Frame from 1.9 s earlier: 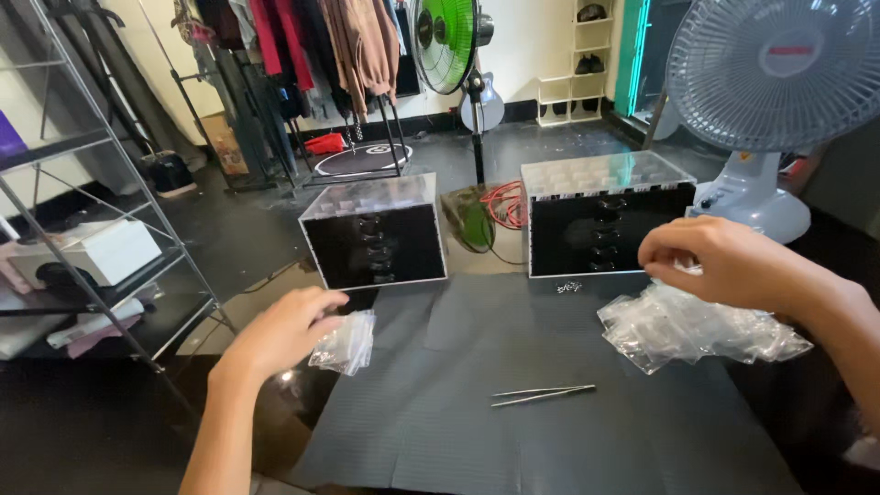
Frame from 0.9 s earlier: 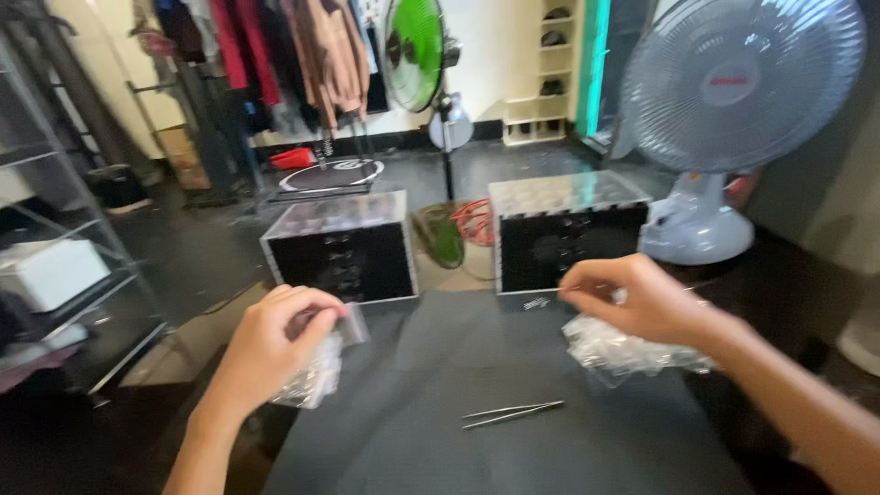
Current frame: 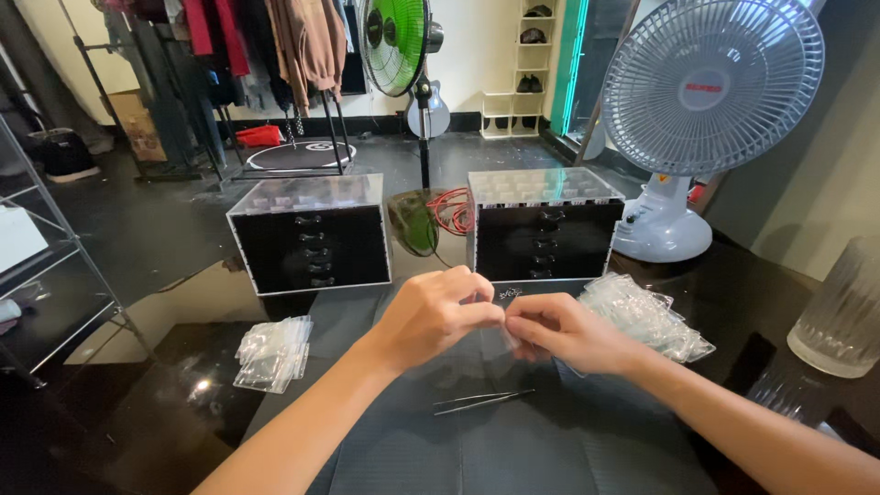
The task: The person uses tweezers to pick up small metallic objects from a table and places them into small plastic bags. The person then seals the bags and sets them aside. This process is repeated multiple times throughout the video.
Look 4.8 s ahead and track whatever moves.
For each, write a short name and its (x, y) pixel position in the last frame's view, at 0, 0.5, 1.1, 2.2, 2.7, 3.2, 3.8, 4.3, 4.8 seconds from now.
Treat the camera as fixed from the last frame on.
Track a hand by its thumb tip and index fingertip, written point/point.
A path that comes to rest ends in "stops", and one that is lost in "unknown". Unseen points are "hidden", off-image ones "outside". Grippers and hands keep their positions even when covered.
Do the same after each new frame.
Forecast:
metal tweezers: (485, 399) (485, 399) (482, 380) (532, 283) (523, 286) (525, 297) (500, 381) stops
small clear zip bag: (495, 340) (484, 322) (454, 292) (449, 298) (459, 310) (446, 309) (501, 317) (497, 319) (494, 315)
left hand: (501, 313)/(489, 315) (501, 335)/(491, 311) (466, 312)/(466, 276) (460, 315)/(461, 283) (473, 331)/(471, 294) (470, 306)/(448, 284) (495, 300)/(488, 292) (496, 304)/(496, 299) (490, 294)/(489, 289)
right hand: (508, 323)/(510, 347) (505, 316)/(500, 323) (491, 378)/(492, 377) (539, 285)/(548, 291) (526, 287)/(534, 289) (527, 307)/(529, 306) (505, 301)/(503, 290) (504, 306)/(502, 304) (508, 297)/(509, 293)

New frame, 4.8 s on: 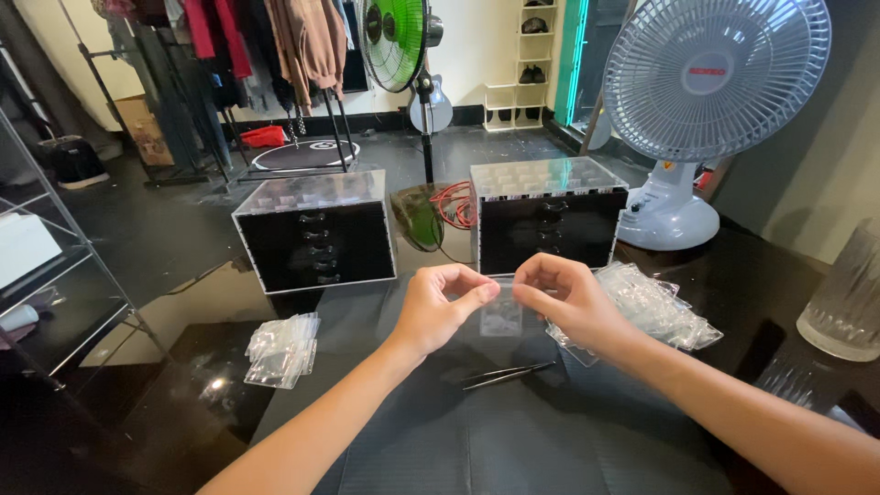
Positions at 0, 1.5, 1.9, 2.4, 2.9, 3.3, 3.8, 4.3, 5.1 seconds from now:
metal tweezers: (509, 374) (509, 374) (509, 374) (509, 374) (509, 374) (509, 374) (509, 374) (509, 374) (550, 272)
small clear zip bag: hidden (275, 354) (267, 356) (434, 303) (491, 312) (494, 328) (486, 309) (459, 291) (441, 282)
left hand: (496, 288)/(494, 283) (284, 383)/(285, 354) (256, 361)/(258, 344) (419, 297)/(425, 288) (494, 286)/(494, 278) (499, 293)/(490, 300) (504, 326)/(499, 288) (474, 305)/(471, 270) (456, 297)/(452, 267)
right hand: (514, 291)/(514, 287) (533, 332)/(534, 337) (523, 336)/(529, 341) (498, 295)/(485, 299) (511, 297)/(505, 300) (509, 301)/(512, 311) (504, 302)/(503, 303) (510, 334)/(506, 335) (555, 279)/(562, 281)

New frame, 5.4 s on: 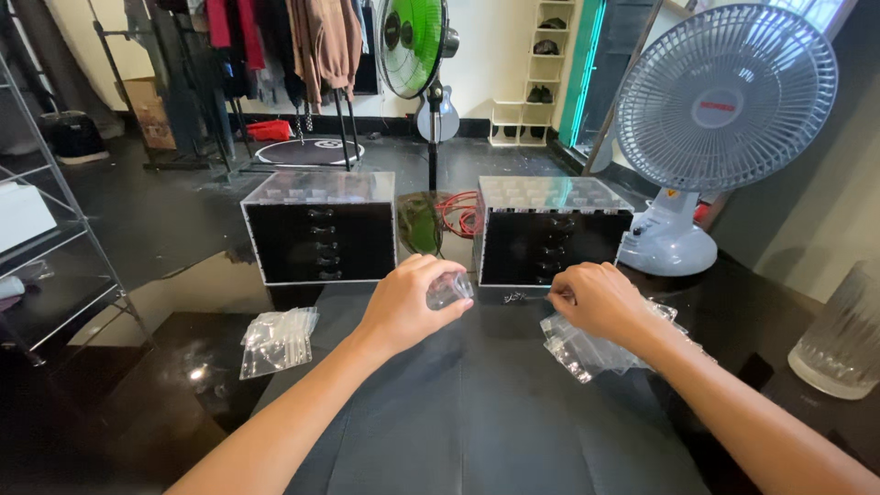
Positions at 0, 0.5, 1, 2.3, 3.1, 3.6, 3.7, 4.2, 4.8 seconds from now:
metal tweezers: (549, 290) (550, 287) (551, 287) (504, 377) stops
small clear zip bag: (450, 289) (452, 291) (454, 296) (504, 324) (506, 320) (505, 330) (507, 327) (512, 325) hidden
left hand: (463, 308)/(461, 277) (464, 308)/(463, 279) (464, 313)/(464, 283) (496, 309)/(496, 297) (495, 303)/(494, 299) (501, 308)/(501, 302) (504, 304)/(502, 301) (504, 301)/(506, 300) (316, 305)/(322, 303)
right hand: (556, 300)/(562, 304) (556, 301)/(561, 302) (557, 295)/(565, 299) (512, 309)/(509, 295) (513, 303)/(513, 301) (514, 304)/(513, 305) (516, 303)/(515, 302) (517, 305)/(518, 302) (642, 295)/(647, 283)

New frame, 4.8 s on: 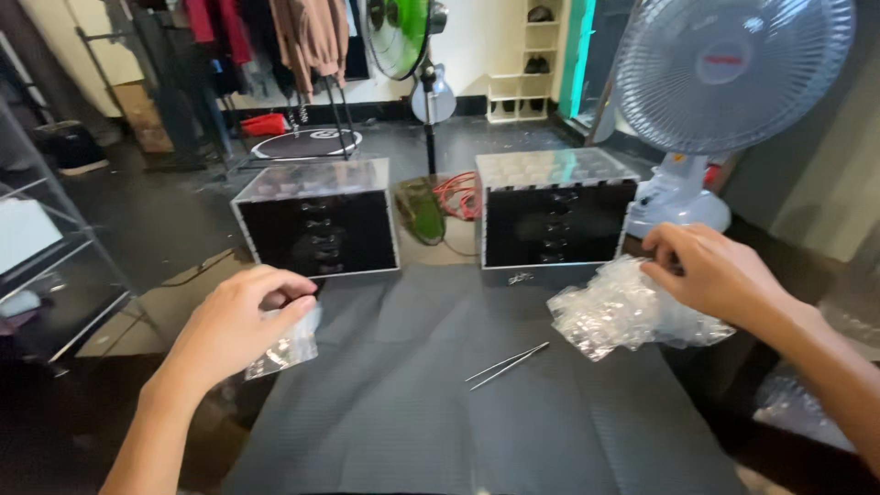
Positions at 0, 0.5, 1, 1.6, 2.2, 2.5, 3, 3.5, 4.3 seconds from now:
metal tweezers: (507, 364) (507, 364) (507, 364) (507, 364) (507, 364) (507, 364) (507, 362) (548, 267) (553, 266)
small clear zip bag: hidden (272, 351) (267, 342) (504, 294) (498, 321) (497, 307) (472, 279) (456, 270) (459, 276)
left hand: (309, 303)/(315, 301) (294, 366)/(283, 354) (252, 331)/(243, 335) (511, 280)/(515, 278) (506, 289)/(502, 293) (514, 319)/(495, 297) (482, 293)/(480, 259) (469, 290)/(463, 255) (470, 295)/(469, 262)
right hand: (647, 269)/(652, 255) (563, 276)/(556, 263) (549, 268)/(546, 273) (526, 281)/(521, 291) (516, 303)/(523, 313) (516, 294)/(520, 303) (510, 362)/(512, 355) (551, 271)/(564, 272) (563, 266)/(572, 270)

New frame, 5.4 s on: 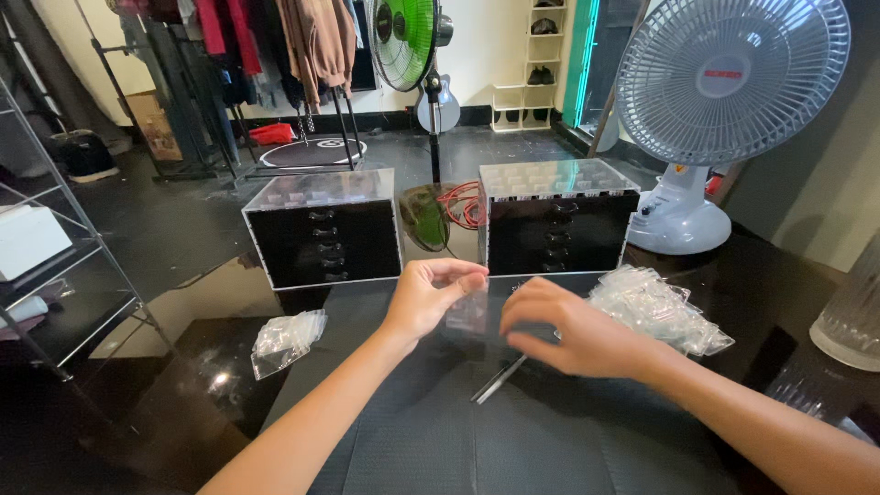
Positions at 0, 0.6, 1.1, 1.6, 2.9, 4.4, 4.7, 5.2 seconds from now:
small clear zip bag: (467, 305) (515, 316) (522, 315) (523, 312) hidden hidden hidden hidden
small clear zip bag: hidden hidden hidden hidden (278, 344) (500, 321) (481, 297) (441, 279)
left hand: (487, 275)/(484, 268) (512, 290)/(509, 291) (511, 296)/(512, 290) (509, 289)/(509, 285) (282, 364)/(285, 349) (518, 335)/(496, 310) (495, 310)/(496, 275) (458, 292)/(454, 262)
right hand: (505, 338)/(500, 340) (529, 289)/(525, 288) (527, 292)/(525, 294) (528, 292)/(530, 288) (576, 286)/(581, 290) (513, 311)/(512, 316) (520, 308)/(516, 308) (506, 372)/(508, 368)

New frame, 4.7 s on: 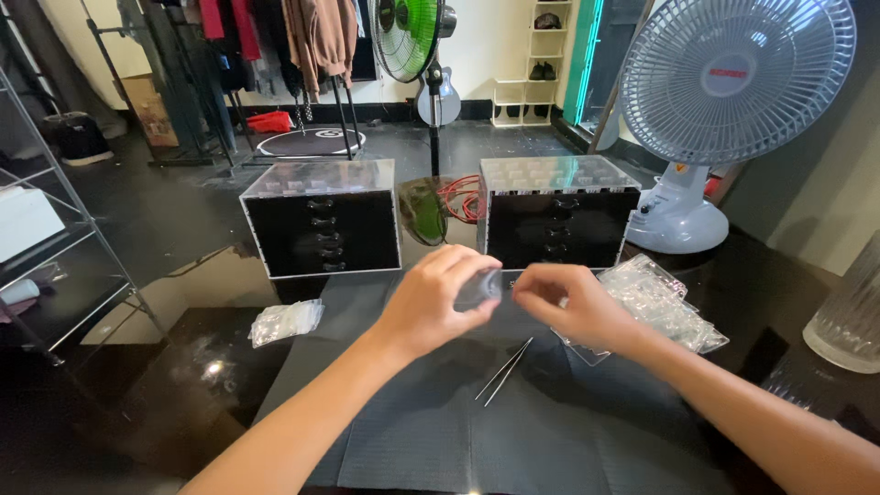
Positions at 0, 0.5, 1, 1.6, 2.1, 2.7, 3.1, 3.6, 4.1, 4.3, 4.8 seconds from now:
metal tweezers: (506, 370) (500, 367) (553, 273) (542, 278) (546, 267) (520, 280) (517, 343) (518, 357) stops
small clear zip bag: (480, 289) (440, 270) (441, 272) (443, 276) (451, 283) (464, 291) (452, 290) (495, 319) (502, 318) (502, 318) (501, 308)
left hand: (494, 302)/(496, 267) (456, 283)/(453, 253) (457, 285)/(455, 256) (457, 288)/(456, 260) (463, 298)/(463, 268) (479, 313)/(476, 276) (471, 275)/(453, 269) (494, 294)/(496, 288) (500, 299)/(500, 292) (498, 297)/(500, 292) (491, 287)/(490, 287)
right hand: (519, 300)/(515, 301) (503, 363)/(504, 360) (562, 275)/(565, 275) (553, 281)/(560, 282) (553, 270)/(555, 272) (526, 284)/(527, 281) (512, 342)/(524, 345) (512, 299)/(510, 287) (511, 295)/(510, 296) (512, 295)/(508, 297) (517, 288)/(517, 290)

